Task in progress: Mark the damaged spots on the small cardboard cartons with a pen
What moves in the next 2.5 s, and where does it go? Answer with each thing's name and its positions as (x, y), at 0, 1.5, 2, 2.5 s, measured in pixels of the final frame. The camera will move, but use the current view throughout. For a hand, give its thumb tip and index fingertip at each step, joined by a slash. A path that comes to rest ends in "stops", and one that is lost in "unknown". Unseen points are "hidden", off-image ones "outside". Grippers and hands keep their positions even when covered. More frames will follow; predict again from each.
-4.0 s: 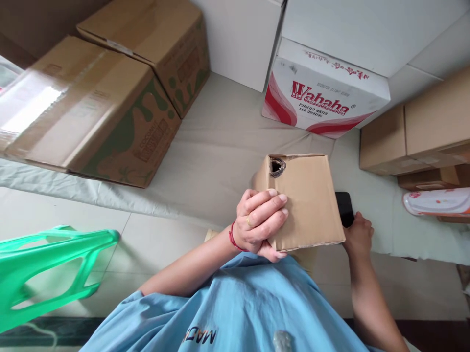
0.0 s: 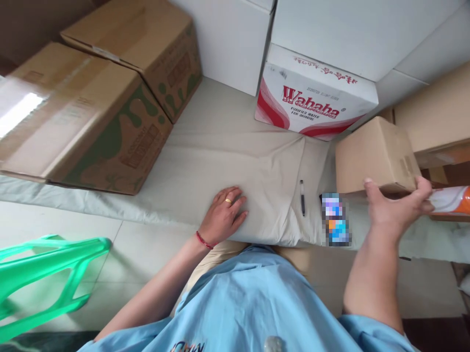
small plain brown carton: (375, 158) (368, 145) stops
green-printed coconut carton: (81, 122) (81, 122) (81, 122) (153, 170)
right hand: (360, 187)/(415, 178) (242, 214)/(234, 206) (243, 214)/(235, 206) (267, 205)/(263, 191)

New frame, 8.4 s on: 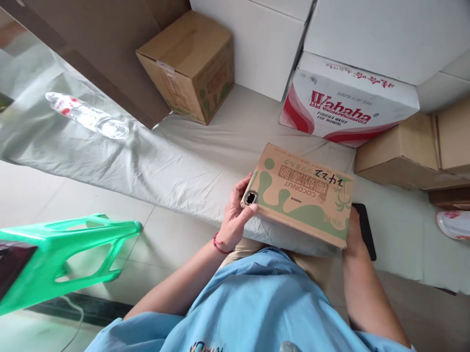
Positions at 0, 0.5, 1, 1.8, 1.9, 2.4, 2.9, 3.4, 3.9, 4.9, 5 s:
pen with black grip: hidden hidden hidden (276, 155) (279, 152) (289, 157) (281, 157) (275, 177) (276, 184) stops

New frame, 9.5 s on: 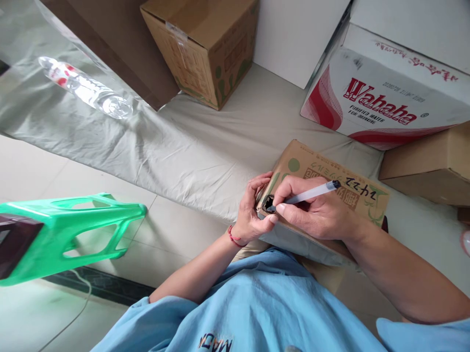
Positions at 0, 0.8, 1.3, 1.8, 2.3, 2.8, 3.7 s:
pen with black grip: (305, 195) (315, 192) (316, 192) (317, 188) (315, 189) (313, 191) (316, 188)
right hand: (278, 209)/(279, 211) (286, 207)/(289, 212) (288, 202)/(290, 208) (291, 197)/(292, 205) (284, 194)/(287, 201) (282, 196)/(282, 201) (286, 194)/(290, 199)

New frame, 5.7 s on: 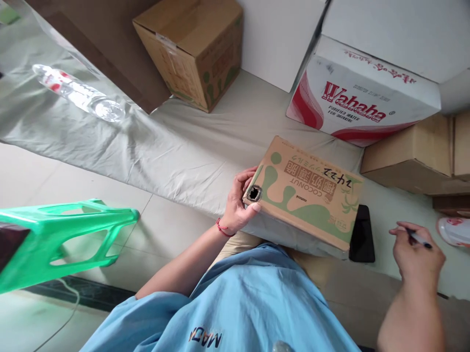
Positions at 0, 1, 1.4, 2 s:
green-printed coconut carton: (305, 196) (300, 188) (300, 192) (302, 158)
left hand: (260, 209)/(256, 175) (261, 208)/(253, 188) (257, 185)/(241, 170) (253, 188)/(247, 184)
right hand: (393, 234)/(393, 228) (349, 192)/(339, 177) (341, 212)/(348, 190) (339, 210)/(377, 158)

